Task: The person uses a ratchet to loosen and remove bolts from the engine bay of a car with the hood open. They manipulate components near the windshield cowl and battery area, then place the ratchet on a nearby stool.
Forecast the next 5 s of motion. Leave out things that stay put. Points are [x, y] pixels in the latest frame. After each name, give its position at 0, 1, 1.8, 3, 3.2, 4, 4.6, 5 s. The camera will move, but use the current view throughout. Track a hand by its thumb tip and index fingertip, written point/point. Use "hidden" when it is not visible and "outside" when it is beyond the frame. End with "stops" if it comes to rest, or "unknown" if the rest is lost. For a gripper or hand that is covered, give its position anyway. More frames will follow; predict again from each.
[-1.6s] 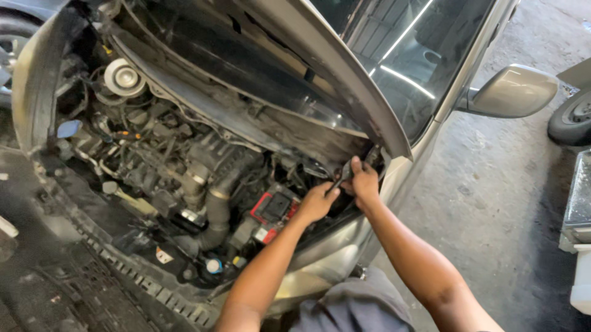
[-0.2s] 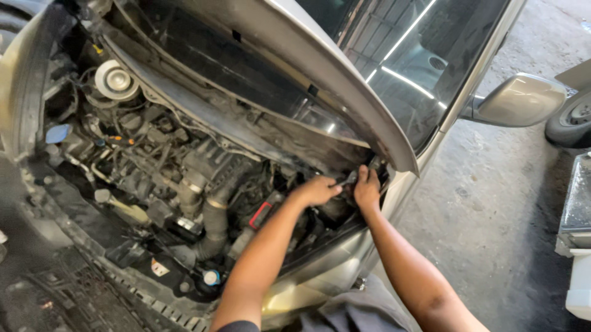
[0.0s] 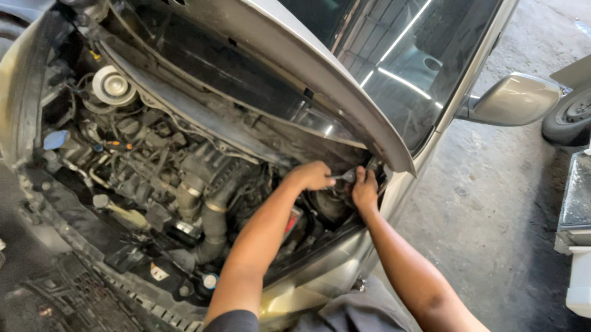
long-handled ratchet wrench: [338, 177] [318, 165] [319, 168] [326, 183] [323, 176] [322, 191] [310, 153] [319, 194]
left hand: [333, 183]/[326, 179] [301, 169]/[302, 158] [306, 173]/[304, 163] [312, 199]/[312, 190] [304, 187]/[308, 175] [315, 211]/[305, 205] [291, 153]/[283, 142] [311, 215]/[300, 206]
right hand: [360, 166]/[363, 171] [351, 166]/[354, 159] [353, 171]/[350, 166] [358, 164]/[352, 155] [347, 179]/[348, 157] [343, 177]/[337, 170] [339, 164]/[339, 156] [341, 175]/[340, 172]

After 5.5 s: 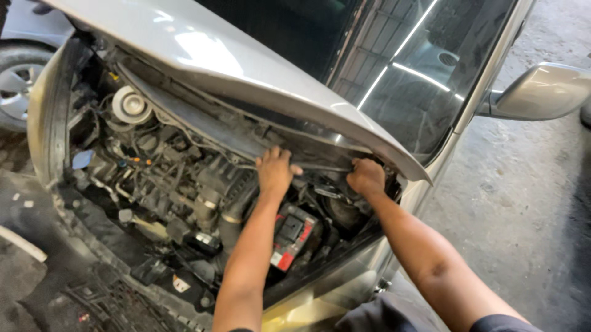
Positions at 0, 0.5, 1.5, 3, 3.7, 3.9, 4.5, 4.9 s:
long-handled ratchet wrench: [319, 168] [327, 199] [320, 164] [319, 169] [322, 202] [320, 200] [324, 213] [321, 196]
left hand: [300, 169]/[288, 155] [316, 220]/[299, 214] [300, 158]/[291, 147] [296, 172]/[284, 157] [312, 219]/[301, 213] [309, 212]/[298, 207] [311, 243]/[308, 227] [329, 232]/[318, 224]
right hand: [353, 173]/[352, 164] [355, 186]/[347, 177] [351, 176]/[352, 164] [351, 182]/[351, 174] [351, 187]/[347, 178] [348, 184]/[348, 176] [347, 196]/[337, 174] [308, 144]/[315, 137]

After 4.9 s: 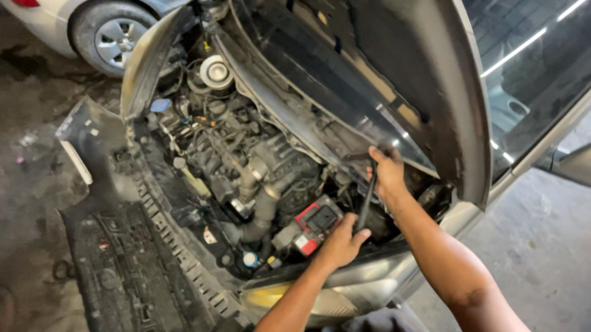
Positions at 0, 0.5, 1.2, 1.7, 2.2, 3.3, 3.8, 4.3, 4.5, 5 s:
long-handled ratchet wrench: [368, 197] [359, 166] [338, 154] [327, 151] [333, 173] [359, 172] hidden hidden hidden hidden
metal socket extension: [356, 158] [311, 137] [321, 133] [323, 130] hidden [317, 126] hidden hidden hidden hidden
left hand: [366, 231]/[357, 221] [313, 137]/[308, 132] [329, 134]/[325, 123] [325, 128]/[326, 128] [331, 147]/[328, 127] [326, 126]/[319, 120] [320, 130]/[321, 126] [325, 129]/[327, 126] [323, 130]/[322, 123] unknown
right hand: [371, 148]/[377, 145] [329, 126]/[335, 115] [312, 137]/[311, 122] [309, 125]/[321, 124] [316, 129]/[321, 122] [346, 158]/[348, 149] [311, 136]/[314, 128] [315, 136]/[315, 126] [315, 134]/[316, 123] [307, 136]/[311, 129]

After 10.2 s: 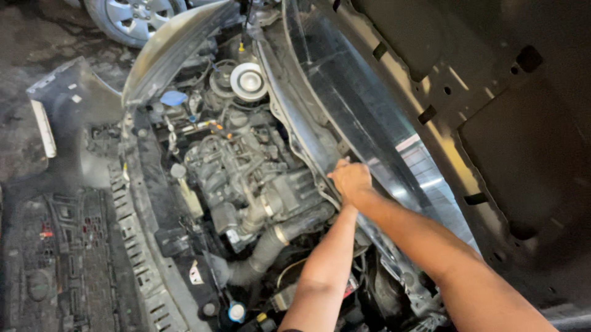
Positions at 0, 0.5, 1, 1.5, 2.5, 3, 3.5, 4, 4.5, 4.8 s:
long-handled ratchet wrench: hidden hidden hidden hidden hidden hidden hidden [383, 226] [375, 223] [370, 210]
right hand: [333, 176]/[346, 165] [341, 172]/[344, 166] [331, 174]/[337, 169] [335, 169]/[341, 163] [334, 175]/[343, 165] [330, 175]/[335, 172] [361, 206]/[370, 199] [378, 233]/[384, 218] [372, 213]/[371, 218] [343, 180]/[353, 182]

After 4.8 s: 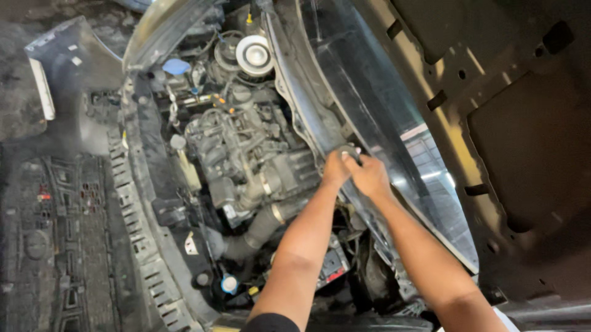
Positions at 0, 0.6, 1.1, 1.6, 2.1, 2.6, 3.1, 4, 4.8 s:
long-handled ratchet wrench: [369, 189] [411, 155] [358, 176] [357, 175] [337, 185] [352, 178] [360, 159] [361, 181] [372, 162]
left hand: [354, 155]/[353, 147] [358, 159]/[358, 156] [331, 144]/[351, 149] [338, 148]/[348, 150] [335, 143]/[345, 149] [333, 145]/[343, 148] [334, 145]/[341, 145] [343, 146]/[349, 148] [336, 143]/[343, 144]
right hand: [346, 157]/[355, 161] [345, 150]/[364, 151] [339, 155]/[346, 165] [339, 176]/[350, 181] [333, 207]/[342, 206] [362, 186]/[369, 178] [376, 174]/[379, 169] [359, 194]/[361, 197] [378, 184]/[391, 182]

